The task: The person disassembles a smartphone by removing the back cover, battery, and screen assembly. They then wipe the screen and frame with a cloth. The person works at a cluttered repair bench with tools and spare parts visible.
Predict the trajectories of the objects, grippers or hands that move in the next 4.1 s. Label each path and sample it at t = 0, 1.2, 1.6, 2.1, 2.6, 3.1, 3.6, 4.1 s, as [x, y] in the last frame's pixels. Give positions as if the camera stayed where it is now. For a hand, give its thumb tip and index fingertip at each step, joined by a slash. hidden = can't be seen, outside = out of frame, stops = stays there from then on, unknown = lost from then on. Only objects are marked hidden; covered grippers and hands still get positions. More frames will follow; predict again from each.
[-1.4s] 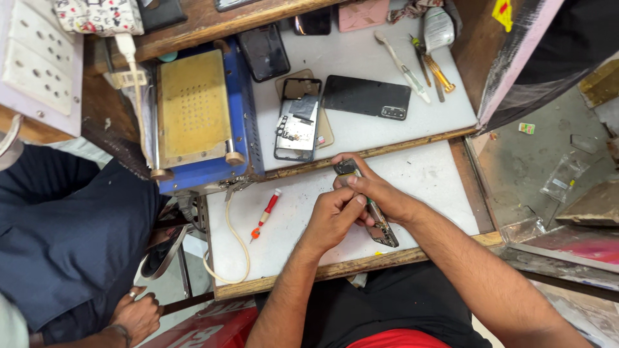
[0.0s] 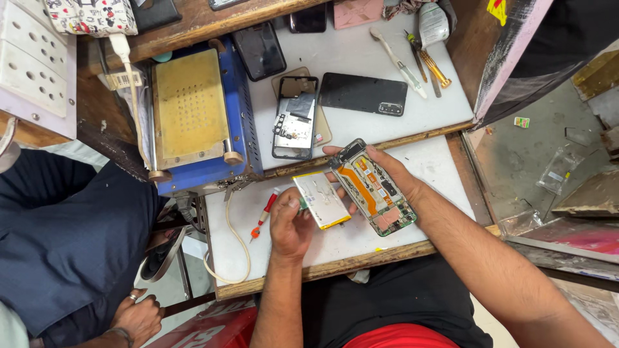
opened phone body with orange flex cable: [372, 189] [376, 202] [360, 180] [381, 174] [382, 170] [377, 182] stops
white phone battery: [321, 199] [303, 210] stops
left hand: [294, 201]/[298, 213] [340, 193]/[331, 178] [340, 207]/[334, 193] [375, 218]/[372, 202] [387, 220]/[389, 218] [359, 169]/[359, 158] [365, 172]/[362, 163] [366, 173]/[364, 168]
right hand: [370, 145]/[327, 151] [374, 148]/[324, 170] [424, 114]/[373, 108] [432, 118]/[380, 114] [429, 121]/[375, 121] [401, 125]/[354, 129] [390, 135]/[350, 134] [388, 135]/[348, 138]

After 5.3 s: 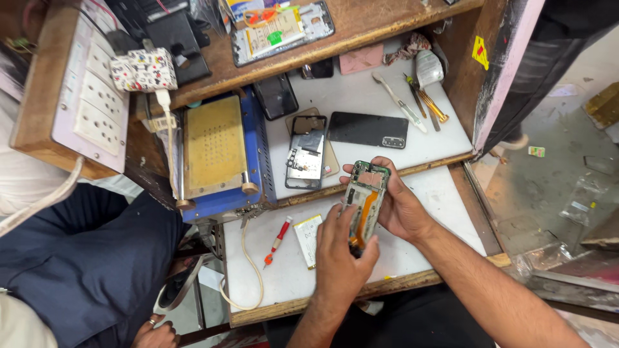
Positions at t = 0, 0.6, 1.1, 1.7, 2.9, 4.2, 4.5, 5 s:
opened phone body with orange flex cable: [364, 205] [220, 138] [221, 150] [218, 134] [218, 128] [222, 138] [222, 134] [220, 131]
white phone battery: [309, 240] [309, 240] [309, 240] [309, 240] [309, 240] [314, 243] [314, 245] [368, 158]
left hand: [374, 239]/[350, 203] [239, 157]/[218, 142] [241, 153]/[213, 138] [240, 144]/[223, 127] [236, 137]/[224, 126] stops
right hand: [395, 176]/[372, 161] [369, 194]/[348, 190] [358, 208]/[342, 206] [344, 241]/[339, 236] [395, 242]/[384, 221] [328, 269]/[302, 236] [324, 262]/[302, 233] [378, 144]/[370, 133]

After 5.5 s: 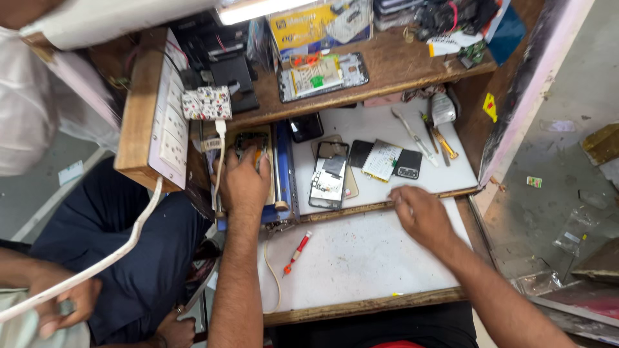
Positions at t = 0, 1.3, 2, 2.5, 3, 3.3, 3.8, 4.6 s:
red screwdriver: [298, 251] [422, 154] [411, 160] stops
white work mat: [356, 256] [356, 256] [356, 256] [356, 256] [361, 251] [374, 254] stops
right hand: [400, 199]/[395, 196] [429, 167]/[436, 159] [400, 276]/[395, 270] [388, 307]/[389, 299] [320, 317]/[310, 277] [360, 274]/[365, 232] [376, 263]/[375, 240] [400, 216]/[406, 214]

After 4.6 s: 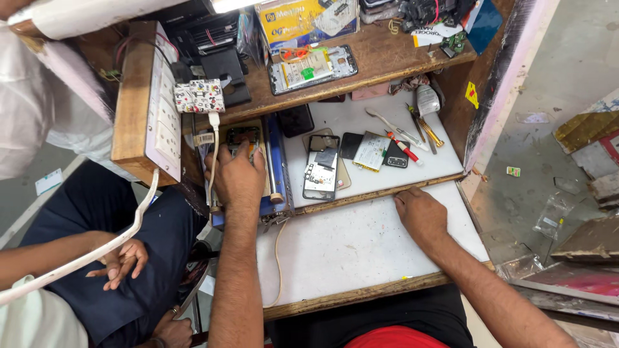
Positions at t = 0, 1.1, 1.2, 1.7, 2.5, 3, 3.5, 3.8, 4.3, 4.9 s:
opened phone body with orange flex cable: [244, 145] [245, 142] [243, 143] [241, 146] [238, 150] [241, 146] [240, 144] [253, 160] stops
phone mid-frame with shiny metal plate: [321, 167] [321, 167] [321, 167] [321, 167] [321, 167] [321, 167] [321, 167] [321, 167] [318, 154] [337, 171]
left hand: [259, 153]/[247, 142] [259, 153]/[247, 142] [259, 153]/[246, 143] [258, 153]/[245, 142] [259, 155]/[244, 141] [256, 153]/[243, 140] [255, 155]/[241, 142] [274, 158]/[250, 137] [320, 185]/[323, 148] [348, 208]/[318, 178]
right hand: [396, 202]/[401, 200] [396, 202]/[399, 199] [396, 202]/[400, 200] [348, 178]/[344, 172] [387, 288]/[377, 282] [379, 293]/[374, 282] [370, 202]/[369, 196] [362, 190]/[358, 181] [395, 252]/[388, 243] [395, 244]/[386, 228]

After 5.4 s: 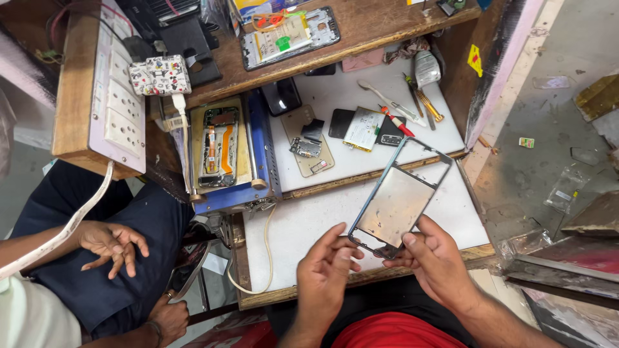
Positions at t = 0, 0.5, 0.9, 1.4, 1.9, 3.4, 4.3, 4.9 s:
phone mid-frame with shiny metal plate: [399, 199] [423, 209] [432, 221] [434, 224] [431, 213] [400, 228] [374, 226] [377, 223]
left hand: [348, 252]/[343, 224] [359, 244]/[368, 229] [362, 245]/[368, 229] [361, 240]/[369, 225] [356, 232]/[365, 224] [367, 229]/[356, 241] [354, 241]/[356, 223] [362, 245]/[355, 225]
right hand: [409, 235]/[393, 219] [414, 256]/[408, 235] [411, 264]/[409, 245] [410, 266]/[409, 248] [412, 257]/[410, 236] [404, 271]/[394, 253] [407, 255]/[398, 229] [405, 269]/[398, 227]

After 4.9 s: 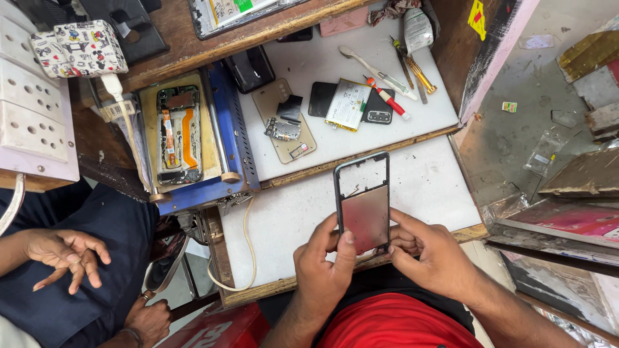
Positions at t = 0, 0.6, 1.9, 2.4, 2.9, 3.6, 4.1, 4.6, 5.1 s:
phone mid-frame with shiny metal plate: [364, 206] [356, 223] [360, 238] stops
left hand: [349, 233]/[340, 210] [287, 224]/[279, 209] [330, 212]/[325, 206] [337, 217]/[332, 211] [339, 220]/[339, 215] [339, 222]/[340, 220] [338, 218]/[335, 214] [337, 218]/[337, 213] [340, 217]/[340, 216]
right hand: [395, 252]/[386, 207] [395, 219]/[378, 204] [392, 243]/[387, 224] [391, 242]/[388, 218] stops

